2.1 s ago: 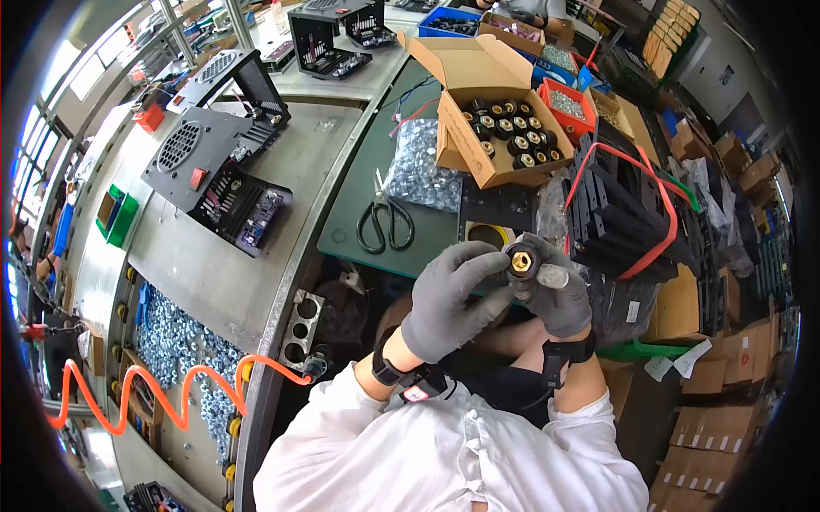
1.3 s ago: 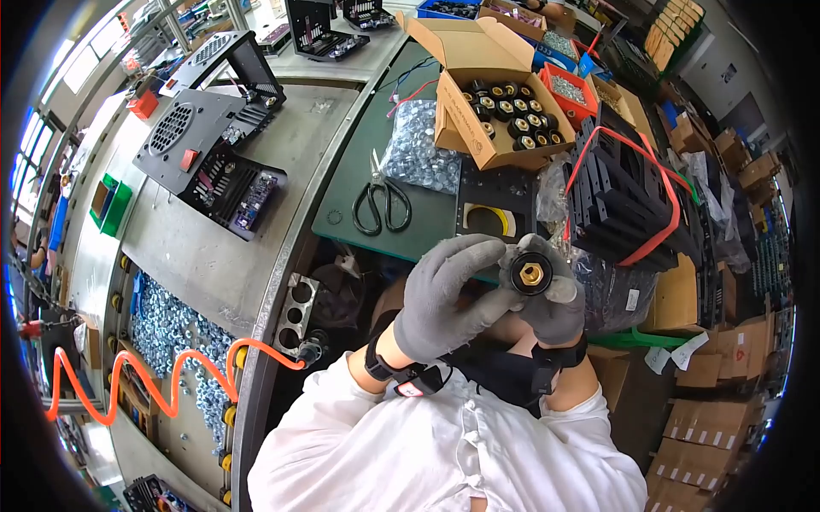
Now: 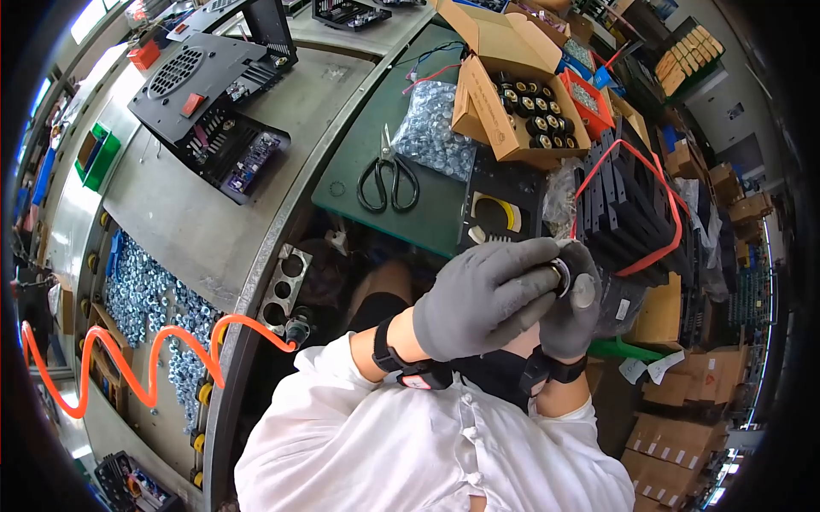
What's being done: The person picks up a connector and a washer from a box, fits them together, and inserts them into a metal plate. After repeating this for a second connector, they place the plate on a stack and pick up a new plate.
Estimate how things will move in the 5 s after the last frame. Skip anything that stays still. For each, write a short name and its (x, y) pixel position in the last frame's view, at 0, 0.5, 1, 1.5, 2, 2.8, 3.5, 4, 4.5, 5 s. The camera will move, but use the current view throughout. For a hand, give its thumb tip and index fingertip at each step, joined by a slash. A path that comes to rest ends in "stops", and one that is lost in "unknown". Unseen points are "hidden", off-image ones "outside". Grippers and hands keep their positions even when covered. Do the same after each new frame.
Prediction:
black and brass connector: (556, 276) (565, 277) (553, 272) (491, 240) (487, 229) (439, 272) (477, 264) (481, 272) hidden hidden
connector collar with washer and nut: (562, 278) (572, 276) (556, 272) (500, 239) (494, 227) (493, 226) (492, 249) (495, 255) (494, 269) (485, 268)
black perforated metal plate: (502, 202) (502, 202) (502, 202) (502, 202) (502, 202) (502, 202) (495, 225) stops
left hand: (539, 300)/(552, 275) (549, 306)/(563, 276) (534, 301)/(551, 270) (490, 258)/(489, 239) (466, 227)/(479, 223) (424, 271)/(435, 264) (453, 264)/(477, 255) (455, 270)/(483, 263) (465, 275)/(487, 269) (461, 275)/(482, 268)
right hand: (582, 287)/(563, 246) (591, 297)/(576, 244) (587, 282)/(556, 239) (507, 241)/(507, 225) (494, 239)/(497, 215) (483, 235)/(491, 216) (489, 260)/(489, 242) (490, 267)/(492, 247) (487, 282)/(490, 258) (486, 278)/(483, 256)

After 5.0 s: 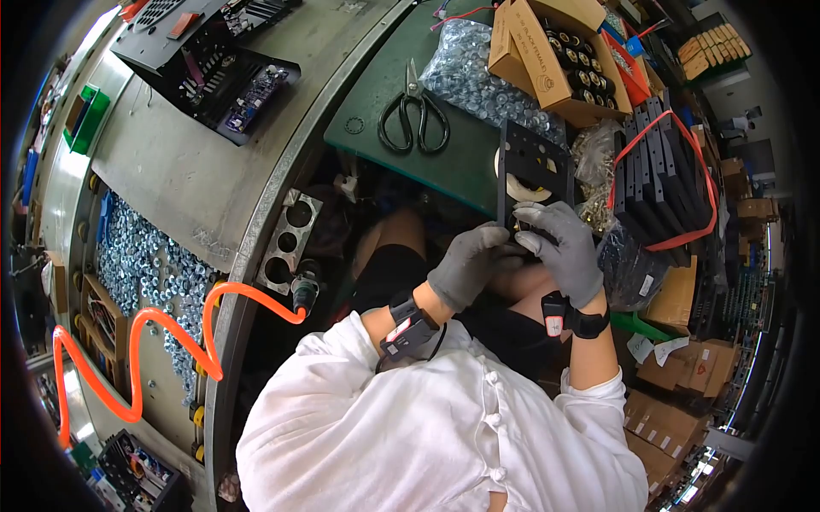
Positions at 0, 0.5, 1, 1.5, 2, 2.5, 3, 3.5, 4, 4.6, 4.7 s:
black and brass connector: hidden hidden hidden (521, 232) (524, 233) (527, 234) (524, 226) (523, 212) (522, 197) (514, 200) (514, 200)
connector collar with washer and nut: (525, 227) (525, 229) (525, 232) (523, 230) (526, 232) (528, 234) (524, 226) (523, 212) (522, 197) (514, 200) (514, 200)
black perforated metal plate: (534, 180) (532, 182) (533, 184) (531, 185) (532, 187) (533, 189) (534, 185) (533, 181) (538, 159) stops
black and brass connector: hidden hidden hidden hidden hidden hidden hidden hidden hidden (579, 59) (597, 83)
connector collar with washer and nut: hidden hidden hidden hidden hidden hidden hidden hidden hidden (579, 59) (597, 82)
left hand: (496, 231)/(517, 225) (496, 236)/(517, 228) (506, 247)/(522, 240) (500, 242)/(522, 232) (501, 247)/(521, 236) (508, 246)/(526, 235) (504, 237)/(520, 231) (500, 234)/(519, 228) (498, 200)/(514, 202) (499, 216)/(483, 178) (491, 199)/(473, 160)
right hand: (525, 238)/(524, 213) (526, 240)/(519, 218) (527, 241)/(528, 223) (532, 246)/(528, 225) (534, 248)/(517, 227) (543, 213)/(548, 218) (562, 233)/(550, 217) (530, 230)/(537, 220) (556, 181)/(553, 178) (578, 62)/(592, 45) (620, 91)/(600, 66)

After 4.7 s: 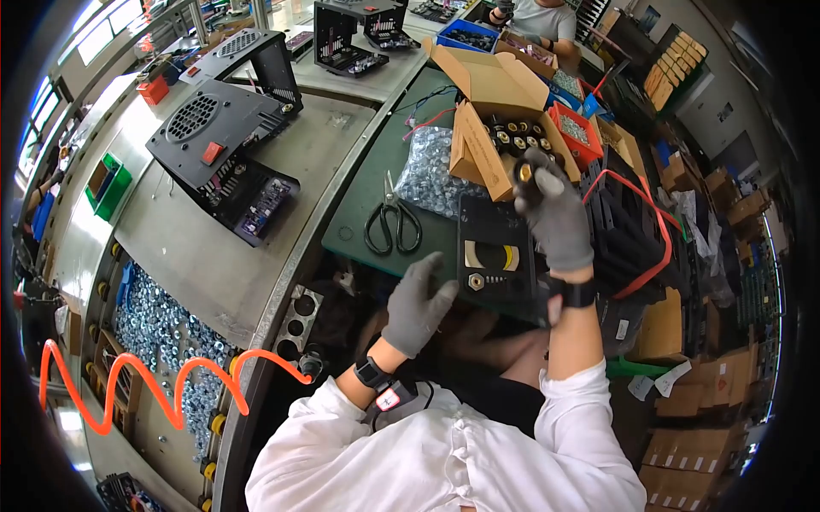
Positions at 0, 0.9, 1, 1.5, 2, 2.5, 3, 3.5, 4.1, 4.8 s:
black and brass connector: (524, 173) (523, 285) (521, 284) (508, 269) (501, 261) (498, 260) (510, 274) (510, 294) (504, 324) (507, 309)
connector collar with washer and nut: (524, 172) (530, 284) (527, 282) (512, 267) (503, 261) (500, 260) (515, 274) (515, 294) (535, 292) (520, 322)
left hand: (452, 285)/(436, 255) (523, 310)/(518, 287) (523, 307)/(519, 287) (489, 264)/(503, 266) (479, 254)/(497, 256) (475, 257)/(496, 256) (491, 268)/(513, 269) (491, 289)/(510, 290) (495, 315)/(504, 317) (480, 314)/(501, 305)
right hand: (542, 175)/(528, 155) (545, 274)/(529, 263) (536, 264)/(522, 274) (515, 272)/(527, 241) (526, 267)/(536, 247) (519, 271)/(532, 249) (519, 285)/(525, 269) (521, 305)/(521, 291) (527, 305)/(534, 292) (509, 337)/(519, 320)

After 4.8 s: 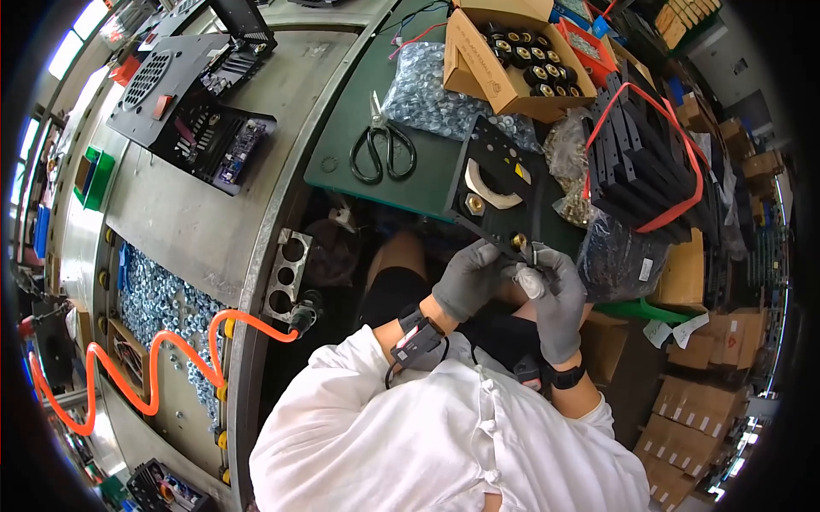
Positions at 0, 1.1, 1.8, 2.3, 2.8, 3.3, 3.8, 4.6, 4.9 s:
black and brass connector: (474, 204) (459, 246) (456, 276) (454, 287) (454, 275) (639, 315) hidden hidden hidden
connector collar with washer and nut: (474, 204) (459, 246) (458, 276) (455, 287) (454, 275) (639, 315) hidden hidden hidden
black perforated metal plate: (497, 186) (486, 197) (465, 187) (449, 180) (457, 160) (698, 255) (723, 249) hidden hidden
black and brass connector: (519, 241) (524, 246) (519, 235) (526, 225) (532, 222) hidden hidden hidden hidden
connector collar with washer and nut: (534, 257) (544, 244) (518, 236) (527, 225) (533, 222) hidden hidden hidden hidden
black perforated metal plate: hidden hidden hidden hidden hidden hidden (710, 175) (717, 194) (744, 268)
left hand: (488, 246)/(512, 236) (508, 272)/(519, 259) (509, 273)/(524, 253) (511, 266)/(514, 237) (517, 259)/(530, 244) (625, 360)/(643, 332) (608, 327)/(620, 301) (554, 274)/(562, 253) (582, 292)/(587, 244)
right hand: (522, 275)/(533, 254) (532, 264)/(548, 244) (520, 259)/(524, 229) (549, 226)/(555, 211) (579, 272)/(577, 223) (660, 318)/(684, 290) (725, 288)/(725, 288) (737, 251)/(746, 235) (757, 313)/(759, 298)

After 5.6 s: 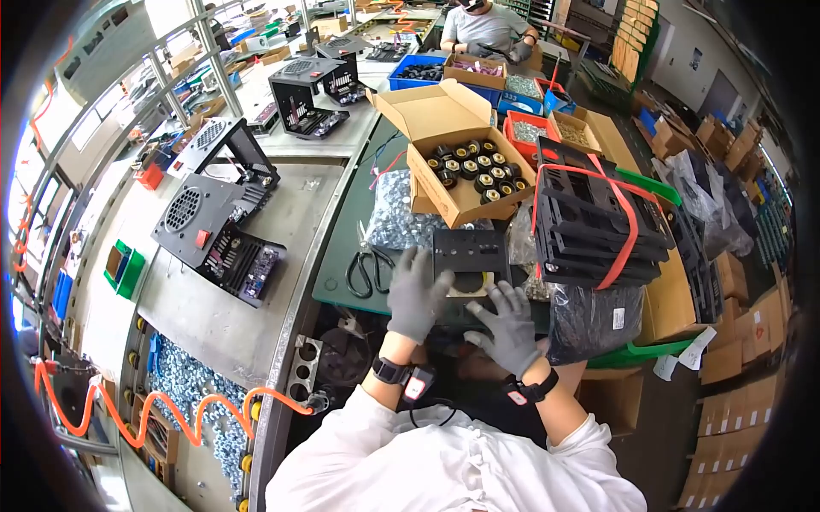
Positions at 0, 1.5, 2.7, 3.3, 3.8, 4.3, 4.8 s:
black and brass connector: hidden (407, 213) (434, 291) (451, 303) (474, 313) (447, 285) (447, 280)
connector collar with washer and nut: hidden (407, 211) (439, 290) (451, 303) (477, 311) (449, 284) (451, 280)
black and brass connector: hidden hidden (482, 236) (478, 260) stops
left hand: (451, 275)/(429, 253) (392, 217)/(408, 199) (433, 301)/(428, 287) (463, 319)/(441, 300) (471, 333)/(465, 315) (421, 287)/(444, 280) (425, 292)/(443, 282)
right hand: (472, 330)/(473, 307) (466, 185)/(470, 173) (473, 243)/(481, 233) (479, 280)/(473, 277) (485, 295)/(466, 299) (473, 273)/(475, 253) (462, 285)/(469, 258)

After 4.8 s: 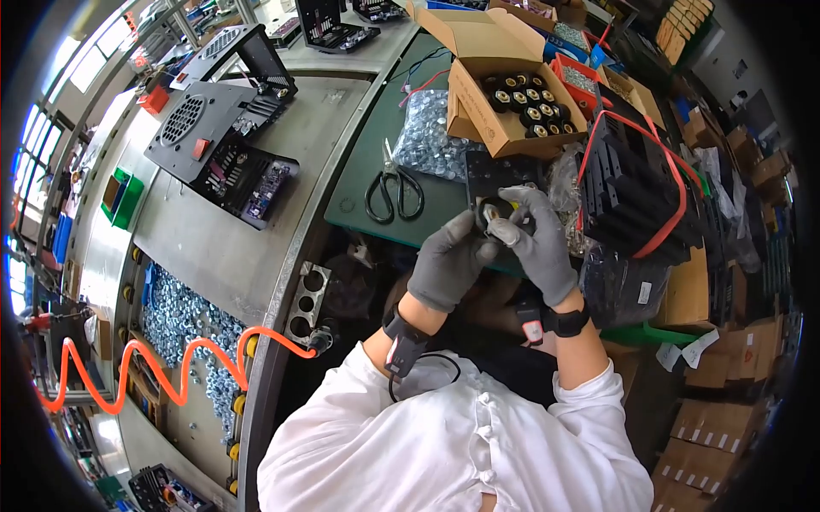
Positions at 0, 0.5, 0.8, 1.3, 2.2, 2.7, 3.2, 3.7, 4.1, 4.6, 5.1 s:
black perforated metal plate: (504, 196) (504, 196) (504, 196) (504, 196) (502, 210) (504, 216) (498, 216) stops
black and brass connector: (488, 215) (487, 225) (481, 231) (471, 244) (485, 268) (499, 260) hidden hidden hidden (499, 263) (492, 258)
connector collar with washer and nut: (492, 215) (492, 223) (487, 228) (476, 243) (500, 246) (508, 247) (496, 256) (493, 256) (496, 259) (499, 262) (492, 258)
left hand: (463, 225)/(483, 217) (463, 228)/(484, 220) (456, 230)/(482, 225) (447, 243)/(471, 238) (469, 259)/(488, 252) (472, 261)/(496, 253) (471, 262)/(492, 258) (478, 267)/(493, 266) (482, 272)/(495, 267) (481, 272)/(496, 268) (474, 267)/(492, 262)
right hand: (504, 223)/(516, 193) (496, 231)/(506, 213) (498, 241)/(499, 230) (491, 254)/(486, 243) (498, 259)/(503, 246) (506, 259)/(509, 247) (495, 269)/(500, 257) (497, 266)/(496, 249) (489, 256)/(518, 266) (504, 250)/(506, 238) (522, 273)/(506, 264)

